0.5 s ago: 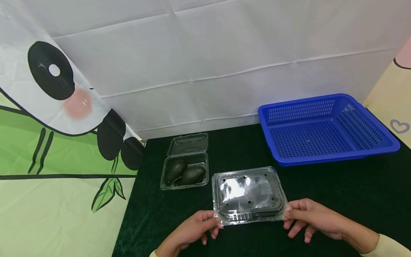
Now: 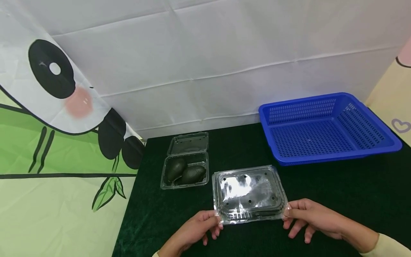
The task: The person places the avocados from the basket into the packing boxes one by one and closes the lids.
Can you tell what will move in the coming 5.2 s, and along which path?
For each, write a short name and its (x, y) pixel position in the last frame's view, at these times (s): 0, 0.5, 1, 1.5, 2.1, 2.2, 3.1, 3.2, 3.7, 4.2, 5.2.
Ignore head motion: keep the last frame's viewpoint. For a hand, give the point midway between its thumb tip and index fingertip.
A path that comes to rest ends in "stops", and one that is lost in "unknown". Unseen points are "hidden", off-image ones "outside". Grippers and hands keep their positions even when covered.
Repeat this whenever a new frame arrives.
large clear plastic box with avocados: (250, 194) (249, 188) (245, 165) (243, 158) stops
left hand: (216, 220) (216, 212) (216, 187) (217, 180) (202, 180) (193, 171) (168, 141) (167, 142) (163, 141) (154, 137) (158, 164)
right hand: (279, 214) (277, 205) (268, 179) (268, 171) (270, 188) (272, 190) (286, 179) (287, 177) (293, 173) stops

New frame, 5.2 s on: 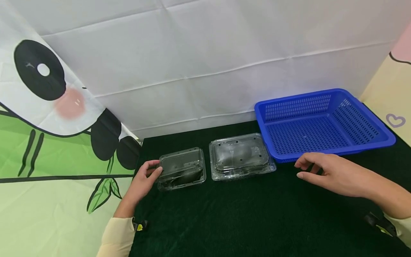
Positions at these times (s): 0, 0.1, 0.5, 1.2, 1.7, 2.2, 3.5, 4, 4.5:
left hand: (155, 163) (156, 165) (155, 175) (155, 184) (157, 187) (157, 187) (203, 184) (204, 177) (200, 178)

